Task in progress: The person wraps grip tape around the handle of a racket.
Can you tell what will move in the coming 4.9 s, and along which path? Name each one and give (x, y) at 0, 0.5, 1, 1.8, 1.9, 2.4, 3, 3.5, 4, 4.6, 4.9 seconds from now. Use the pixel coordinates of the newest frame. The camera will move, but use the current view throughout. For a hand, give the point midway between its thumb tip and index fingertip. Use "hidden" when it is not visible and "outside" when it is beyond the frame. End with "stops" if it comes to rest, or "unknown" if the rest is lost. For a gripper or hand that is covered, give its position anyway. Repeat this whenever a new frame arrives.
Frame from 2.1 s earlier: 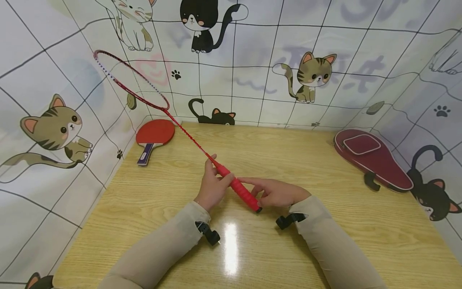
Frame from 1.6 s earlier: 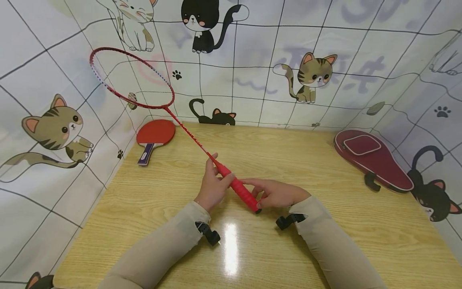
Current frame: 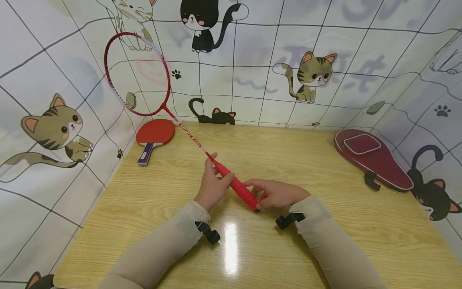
right hand: (250, 198) (251, 198) (253, 196) (255, 196) (255, 195) (256, 196) (257, 195) (260, 196) (260, 194) (259, 188) (252, 190)

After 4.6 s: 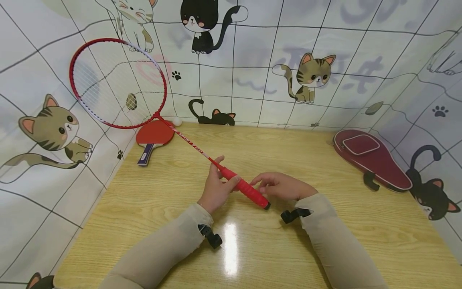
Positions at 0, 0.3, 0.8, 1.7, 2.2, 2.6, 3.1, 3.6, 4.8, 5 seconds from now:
red badminton racket: (175, 130) (175, 130) (180, 134) (194, 135) (203, 132) (205, 137) (219, 145) (231, 152) (239, 160) (239, 163)
left hand: (235, 166) (235, 166) (243, 170) (259, 165) (230, 146) (197, 132) (155, 133) (139, 137) (156, 157) (158, 160)
right hand: (259, 188) (252, 190) (264, 198) (284, 187) (297, 184) (309, 179) (323, 172) (335, 168) (344, 165) (343, 167)

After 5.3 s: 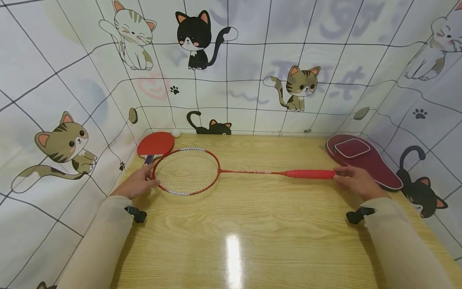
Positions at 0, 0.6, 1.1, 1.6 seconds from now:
left hand: (162, 172) (165, 177) stops

